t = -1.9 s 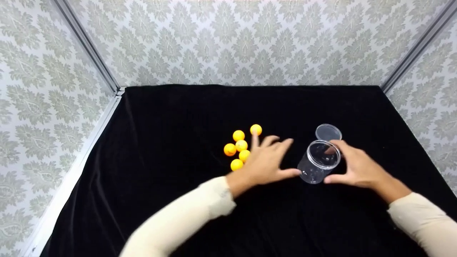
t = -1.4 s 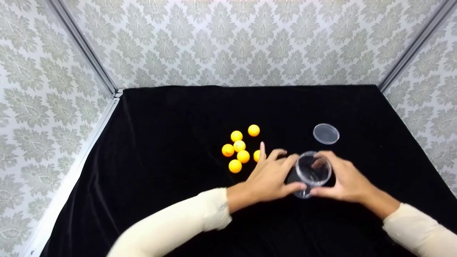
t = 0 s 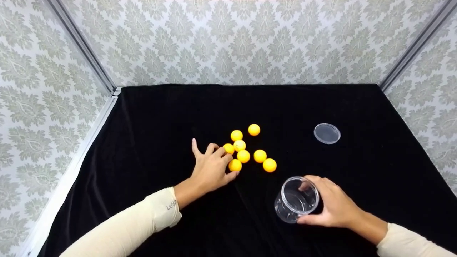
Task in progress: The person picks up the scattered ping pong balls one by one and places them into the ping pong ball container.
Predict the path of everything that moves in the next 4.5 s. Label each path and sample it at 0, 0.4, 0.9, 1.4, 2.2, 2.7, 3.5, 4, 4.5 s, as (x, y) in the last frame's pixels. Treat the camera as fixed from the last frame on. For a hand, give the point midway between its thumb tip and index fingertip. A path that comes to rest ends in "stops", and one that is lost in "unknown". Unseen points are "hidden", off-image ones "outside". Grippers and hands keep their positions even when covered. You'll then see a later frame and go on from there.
orange ping pong ball: (235, 166) (235, 164) (259, 165) (299, 188) (307, 195) (299, 203) stops
left hand: (230, 165) (230, 164) (254, 164) (292, 187) (301, 193) (300, 191) (270, 148) (267, 159) (266, 164)

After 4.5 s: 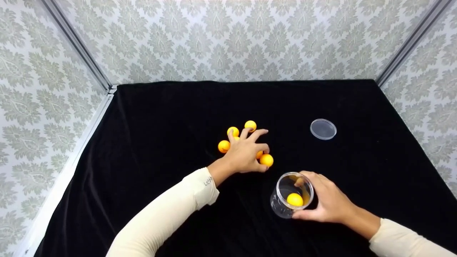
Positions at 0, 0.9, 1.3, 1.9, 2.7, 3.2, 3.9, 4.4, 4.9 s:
orange ping pong ball: (266, 161) (280, 160) (292, 184) (294, 189) (281, 205) stops
left hand: (262, 160) (276, 160) (288, 183) (291, 189) (286, 182) (275, 160) (252, 140) (250, 149) (251, 152)

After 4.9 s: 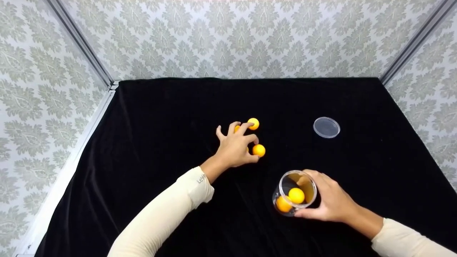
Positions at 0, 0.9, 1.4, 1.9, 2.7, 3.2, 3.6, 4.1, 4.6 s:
orange ping pong ball: (258, 151) (263, 148) (279, 159) (297, 180) (295, 201) stops
left hand: (253, 149) (256, 147) (273, 158) (289, 176) (291, 179) (287, 175) (274, 159) (244, 140) (223, 136)

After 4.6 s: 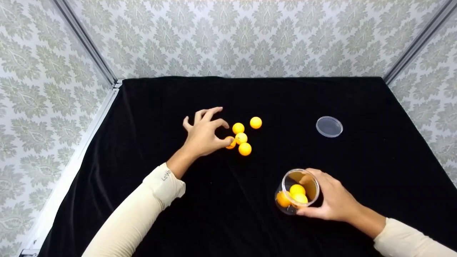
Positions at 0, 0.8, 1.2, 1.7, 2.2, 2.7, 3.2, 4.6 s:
orange ping pong ball: (230, 143) (229, 143) (229, 141) (240, 135) (273, 148) (301, 175) (301, 178) (289, 184)
left hand: (226, 134) (225, 142) (224, 141) (235, 135) (267, 149) (293, 173) (294, 176) (264, 146)

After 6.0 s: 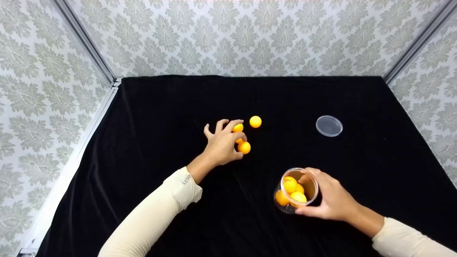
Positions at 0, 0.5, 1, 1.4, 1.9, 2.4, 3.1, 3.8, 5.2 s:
orange ping pong ball: (244, 147) (249, 145) (267, 150) (285, 161) (300, 178) (304, 180) (305, 188) stops
left hand: (240, 147) (243, 145) (262, 150) (279, 160) (293, 175) (298, 179) (298, 178) (281, 151) (237, 137)

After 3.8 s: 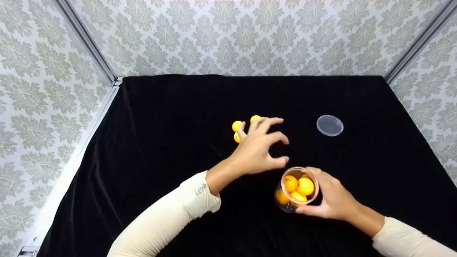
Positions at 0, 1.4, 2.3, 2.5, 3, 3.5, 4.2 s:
pale orange ping pong ball: (238, 137) (241, 136) (244, 136) (251, 137) (274, 147) (297, 167) hidden
left hand: (282, 150) (237, 137) (239, 136) (246, 137) (269, 146) (291, 167) unknown

